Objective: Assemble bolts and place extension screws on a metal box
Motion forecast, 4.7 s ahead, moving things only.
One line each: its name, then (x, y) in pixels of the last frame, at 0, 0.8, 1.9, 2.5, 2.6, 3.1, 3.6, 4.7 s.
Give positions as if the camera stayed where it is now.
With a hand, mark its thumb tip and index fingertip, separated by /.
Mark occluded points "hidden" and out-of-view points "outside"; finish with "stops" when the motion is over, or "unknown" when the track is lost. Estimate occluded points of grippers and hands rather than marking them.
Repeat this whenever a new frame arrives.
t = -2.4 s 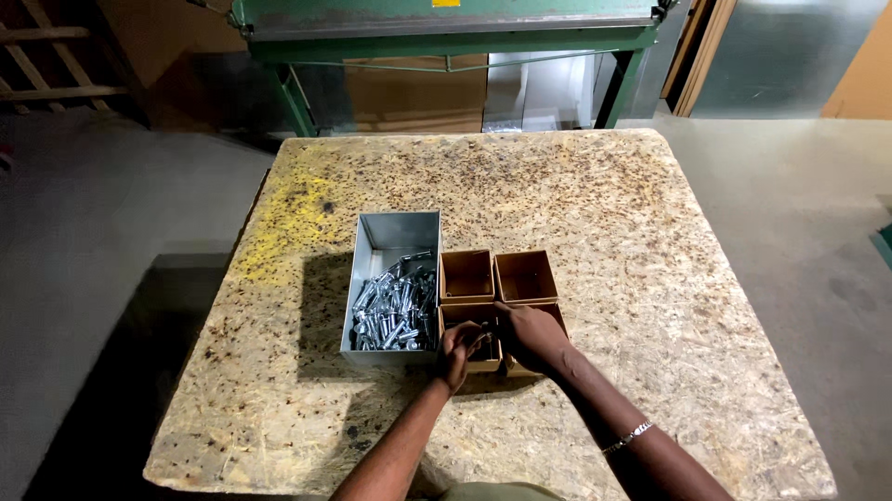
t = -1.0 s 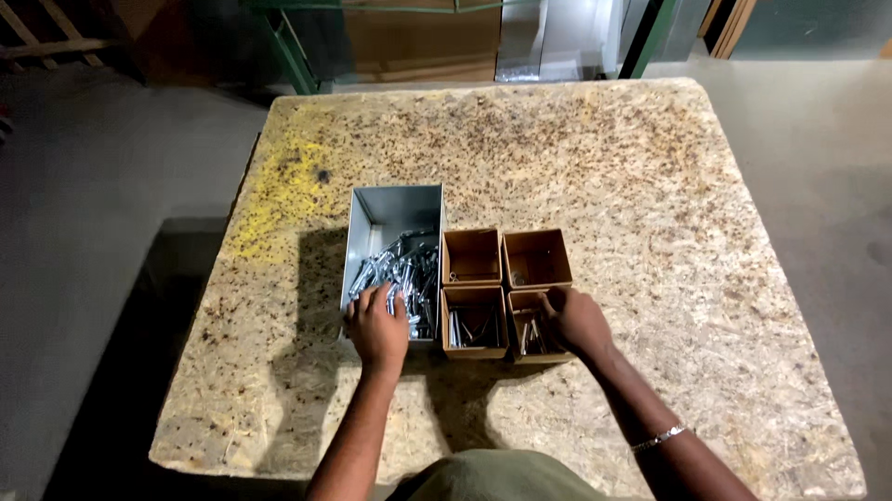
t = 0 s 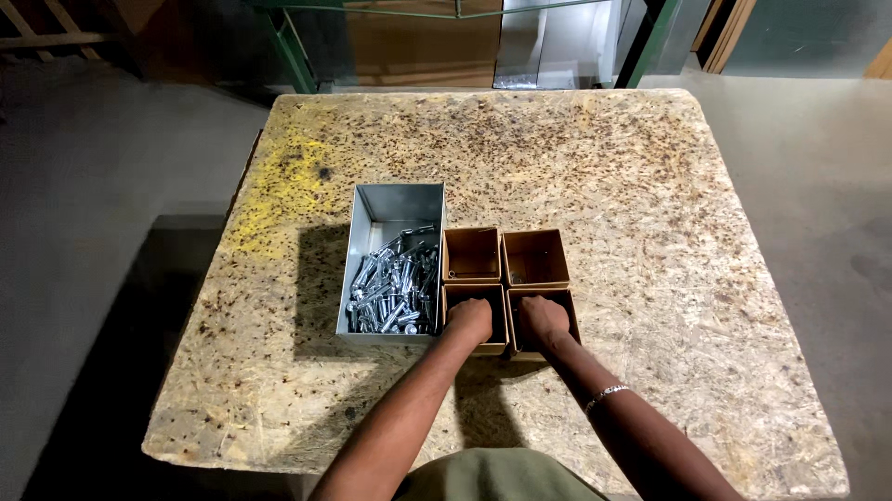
silver threaded bolt: hidden (481, 303) (470, 305) (467, 303) (468, 302) (471, 292) (467, 297) (464, 309)
flat silver washer: hidden hidden hidden hidden hidden (483, 273) (477, 281) (476, 303)
left hand: (482, 325)/(478, 327) (487, 308)/(484, 296) (462, 296)/(473, 300) (461, 296)/(466, 299) (463, 296)/(467, 299) (463, 292)/(468, 296) (462, 289)/(460, 295) (458, 304)/(469, 302)
right hand: (526, 319)/(529, 325) (526, 317)/(534, 294) (499, 264)/(493, 235) (516, 280)/(511, 274) (512, 278)/(513, 276) (487, 273)/(488, 262) (479, 277)/(479, 270) (448, 274)/(455, 263)

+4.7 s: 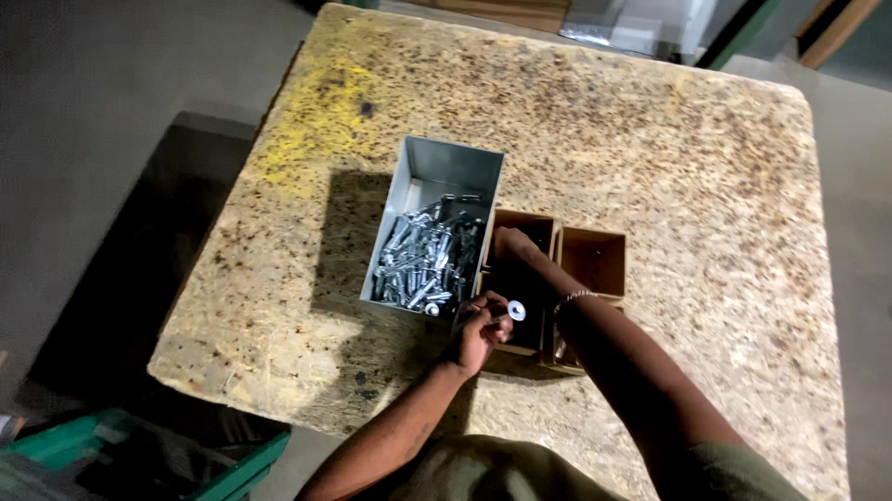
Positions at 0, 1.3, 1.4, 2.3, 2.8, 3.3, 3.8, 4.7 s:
silver threaded bolt: (500, 313) (518, 307) (519, 306) (526, 309) (519, 328) hidden hidden hidden
flat silver washer: (516, 310) (529, 305) (530, 303) (539, 307) (536, 327) hidden hidden hidden
left hand: (496, 307)/(508, 307) (513, 311)/(516, 310) (517, 310)/(518, 310) (521, 311)/(522, 311) (524, 328)/(520, 326) (475, 284)/(472, 282) (509, 305)/(504, 314) (539, 300)/(548, 289)
right hand: (483, 258)/(492, 246) (536, 301)/(549, 322) (538, 293)/(558, 321) (553, 312)/(554, 319) (549, 305)/(556, 348) (569, 324)/(557, 316) (553, 325)/(548, 311) (608, 293)/(624, 287)

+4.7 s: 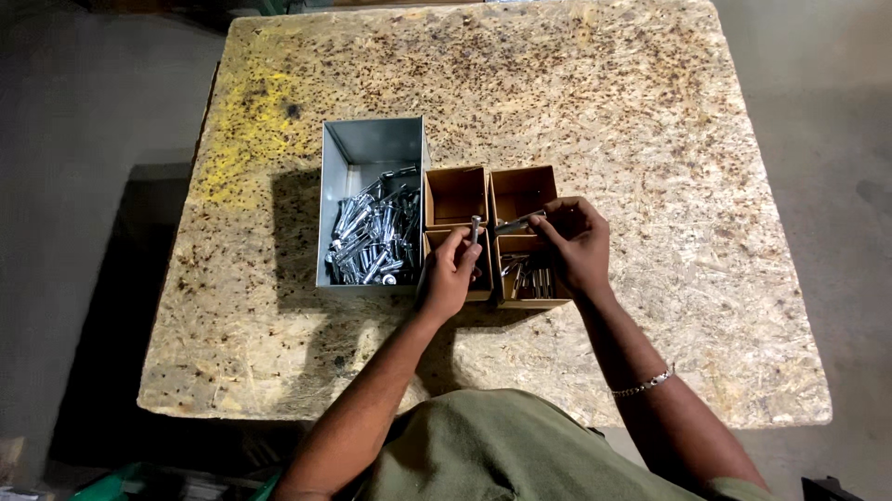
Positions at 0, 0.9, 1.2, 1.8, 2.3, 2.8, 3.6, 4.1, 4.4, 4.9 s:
silver threaded bolt: (474, 232) (447, 246) (460, 256) (436, 243) (444, 246) (453, 250) (447, 253) stops
silver expansion sleeve: (519, 223) (483, 245) (468, 255) (435, 239) (445, 243) hidden hidden hidden hidden hidden
flat silver washer: hidden hidden hidden hidden hidden (455, 232) (451, 244) (460, 248) stops
left hand: (474, 245)/(481, 234) (462, 243)/(443, 233) (459, 244)/(466, 259) (442, 248)/(445, 249) (442, 241)/(450, 253) (443, 241)/(453, 253) (447, 246)/(451, 260) (451, 241)/(458, 256) (442, 237)/(452, 260) (443, 236)/(453, 259)
right hand: (529, 220)/(543, 210) (503, 241)/(514, 237) (480, 248)/(492, 237) (494, 214)/(496, 207) (506, 214)/(514, 211) (460, 233)/(459, 222) (459, 215)/(452, 201) (438, 242)/(432, 230) (480, 236)/(470, 226) (451, 236)/(447, 221)

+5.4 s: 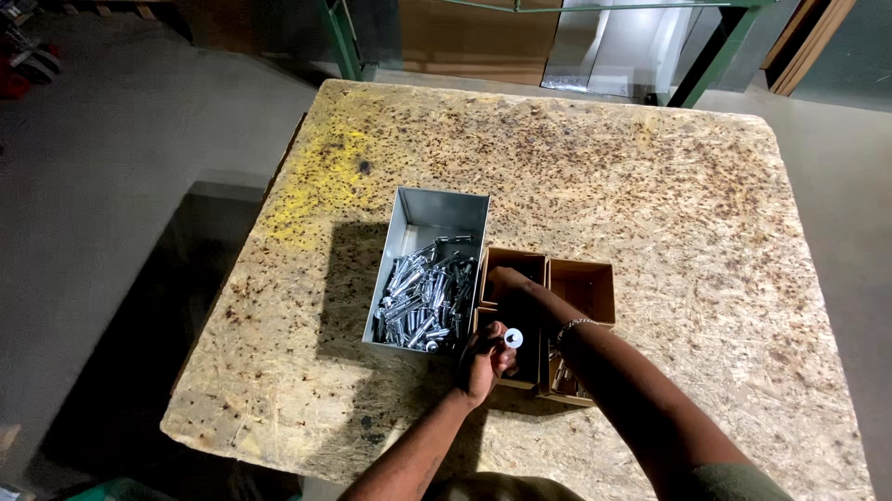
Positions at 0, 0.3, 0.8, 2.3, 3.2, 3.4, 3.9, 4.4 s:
silver threaded bolt: (505, 342) (503, 342) (507, 344) (528, 333) (530, 334) (528, 333) (484, 322) hidden
silver expansion sleeve: hidden hidden hidden hidden (532, 334) (530, 333) (487, 321) hidden
flat silver washer: (513, 338) (513, 338) (517, 341) hidden (545, 333) (543, 332) (504, 314) hidden
left hand: (500, 320)/(505, 341) (501, 320)/(507, 343) (505, 322)/(512, 345) (517, 318)/(518, 334) (514, 318)/(521, 336) (518, 321)/(519, 335) (480, 330)/(484, 333) (510, 332)/(512, 325)
right hand: (488, 302)/(489, 294) (486, 301)/(488, 295) (497, 280)/(498, 280) (551, 345)/(559, 344) (561, 356)/(561, 332) (560, 358)/(560, 332) (581, 326)/(567, 346) (571, 354)/(570, 353)

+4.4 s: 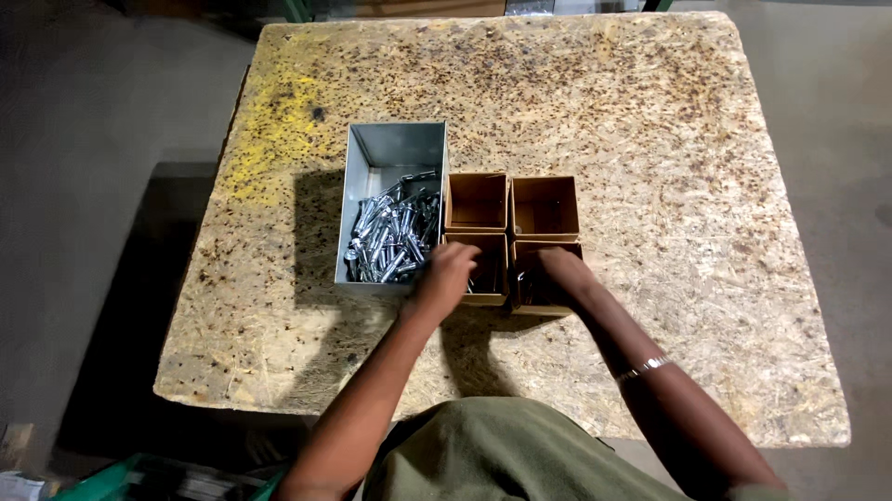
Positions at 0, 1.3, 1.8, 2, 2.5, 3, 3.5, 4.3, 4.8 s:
silver threaded bolt: hidden hidden hidden hidden (477, 240) (480, 263) (473, 261) (478, 266) (472, 261)
silver expansion sleeve: hidden (563, 244) (571, 249) (568, 244) (509, 261) (490, 266) (482, 262) (486, 269) (481, 263)
left hand: (469, 254)/(471, 248) (471, 273)/(473, 279) (468, 273)/(472, 279) (471, 274)/(474, 278) (466, 234)/(458, 218) (488, 263)/(485, 253) (458, 254)/(462, 249) stops
right hand: (532, 270)/(533, 270) (581, 235)/(581, 232) (575, 244)/(590, 233) (570, 248)/(587, 237) (517, 271)/(516, 259) (498, 265)/(503, 253) (533, 205)/(535, 213) (518, 218)/(520, 221) (524, 217)/(523, 219)

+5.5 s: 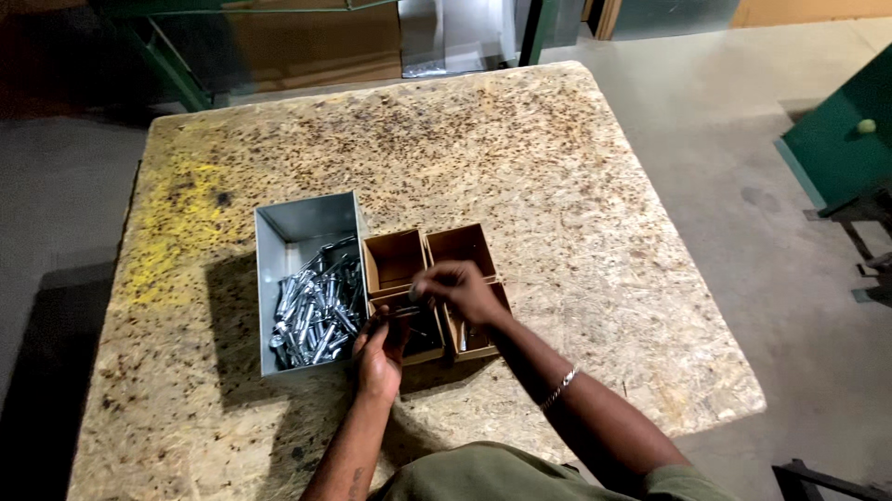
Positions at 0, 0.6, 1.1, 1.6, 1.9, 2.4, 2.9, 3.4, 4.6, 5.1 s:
flat silver washer: (415, 294) (403, 326) (403, 319) (405, 324) (412, 322) (412, 323) (409, 326) (413, 310) (423, 311) (423, 311)
small silver nut: hidden hidden hidden hidden hidden hidden (414, 297) (423, 313) stops
right hand: (419, 283)/(416, 275) (401, 321)/(400, 319) (405, 308)/(405, 311) (390, 302)/(388, 302) (375, 268)/(378, 262) (395, 266)/(403, 271) (407, 300)/(407, 294) (428, 324)/(422, 307) (421, 309)/(428, 311) (420, 304)/(435, 320)

